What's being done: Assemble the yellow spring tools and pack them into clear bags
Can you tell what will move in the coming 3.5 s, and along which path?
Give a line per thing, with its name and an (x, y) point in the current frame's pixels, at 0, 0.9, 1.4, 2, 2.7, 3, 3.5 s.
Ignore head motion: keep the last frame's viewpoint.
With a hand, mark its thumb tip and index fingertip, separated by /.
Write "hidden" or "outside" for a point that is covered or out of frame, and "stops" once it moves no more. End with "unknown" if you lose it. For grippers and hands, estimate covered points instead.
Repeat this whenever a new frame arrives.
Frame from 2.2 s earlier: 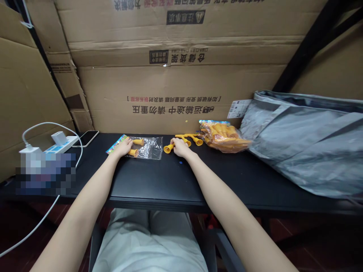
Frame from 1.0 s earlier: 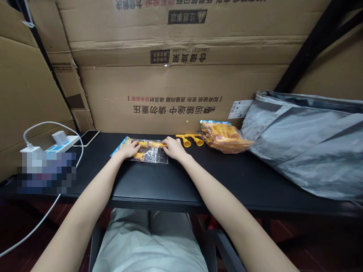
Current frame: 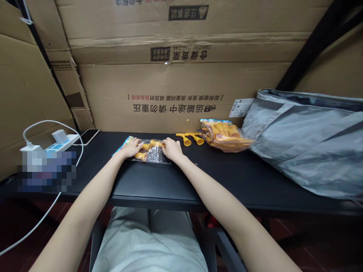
yellow horn-shaped spring tool: (157, 144) (152, 141) (150, 141) (148, 141) stops
yellow horn-shaped spring tool: (185, 138) (185, 138) (185, 138) (185, 138) (184, 137) (178, 141) (169, 144)
left hand: (142, 143)/(142, 143) (135, 136)/(135, 138) (136, 137)/(137, 140) (133, 136)/(136, 138) (140, 140)/(140, 144) stops
right hand: (164, 146)/(161, 145) (163, 145)/(161, 145) (161, 144)/(158, 142) (159, 149)/(154, 144) (180, 136)/(181, 140) (179, 145)/(173, 141) (166, 148)/(162, 143)

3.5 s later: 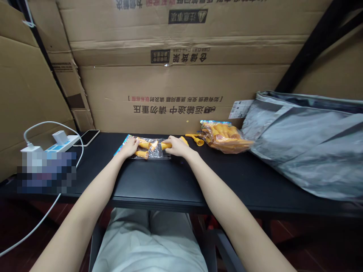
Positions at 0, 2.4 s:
right hand: (166, 149)/(162, 144) (155, 150)/(158, 147)

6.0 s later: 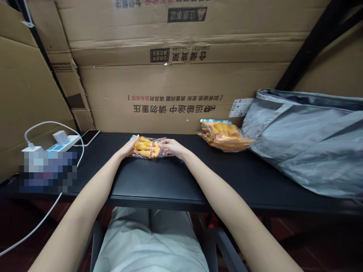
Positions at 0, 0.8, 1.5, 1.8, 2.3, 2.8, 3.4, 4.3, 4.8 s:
clear plastic bag with blue header: (149, 147) (151, 147) (154, 148) (152, 153) (154, 157) (152, 157) (150, 160) stops
right hand: (156, 146)/(160, 145) (164, 137)/(163, 142) (172, 137)/(174, 138) (172, 140)/(179, 143) (167, 143)/(171, 146) (165, 141)/(168, 144) (162, 142)/(165, 144) (165, 145)/(163, 143) (166, 149)/(166, 148)

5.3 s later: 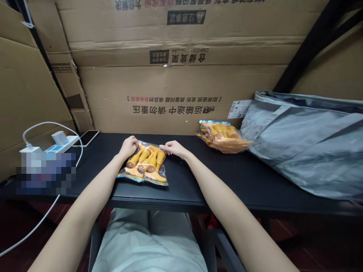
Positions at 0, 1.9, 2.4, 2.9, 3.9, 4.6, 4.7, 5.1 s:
clear plastic bag with blue header: (146, 162) (223, 124) hidden hidden (224, 128) stops
left hand: (133, 146)/(136, 148) (129, 140)/(132, 140) (131, 140)/(135, 140) (131, 140)/(135, 140) (113, 133)/(111, 132) (84, 138)/(63, 133) (86, 137)/(67, 130) (139, 135)/(141, 128)
right hand: (159, 147)/(166, 151) (229, 123)/(235, 125) unknown

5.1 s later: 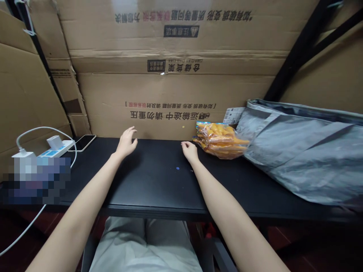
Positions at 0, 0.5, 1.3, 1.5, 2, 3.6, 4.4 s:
clear plastic bag with blue header: hidden hidden (216, 147) (211, 148) (183, 150) hidden (146, 150)
bunch of yellow spring tools: hidden hidden hidden hidden (180, 152) hidden (146, 150)
left hand: (135, 140)/(138, 133) (136, 149)/(139, 147) (139, 150)/(143, 149) (139, 150)/(143, 150) (139, 150)/(142, 150) (146, 155)/(149, 152) (127, 146)/(128, 142)
right hand: (183, 144)/(180, 143) (213, 135)/(201, 137) (195, 136)/(190, 142) (186, 138)/(185, 142) (161, 145)/(158, 154) unknown

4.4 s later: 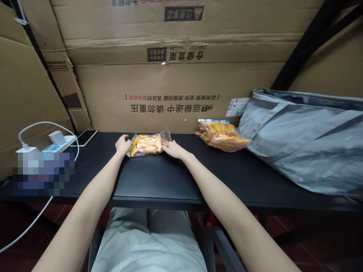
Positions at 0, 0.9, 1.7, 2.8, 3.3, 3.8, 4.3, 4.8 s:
clear plastic bag with blue header: (148, 144) (158, 142) (159, 139) (164, 130) (164, 132) (165, 128) (168, 130) (168, 124)
bunch of yellow spring tools: (147, 144) (154, 143) (158, 141) (164, 133) (164, 134) stops
left hand: (129, 140)/(130, 136) (137, 142)/(140, 143) (145, 148)/(149, 140) (152, 122)/(151, 124) (156, 129)/(155, 132) (157, 124)/(156, 125) (160, 129)/(159, 134) (159, 121)/(160, 123)
right hand: (161, 145)/(161, 150) (152, 159)/(147, 140) (167, 146)/(158, 139) (174, 122)/(175, 123) (174, 125)/(173, 127) (175, 121)/(175, 124) (175, 128)/(174, 130) (178, 119)/(177, 121)

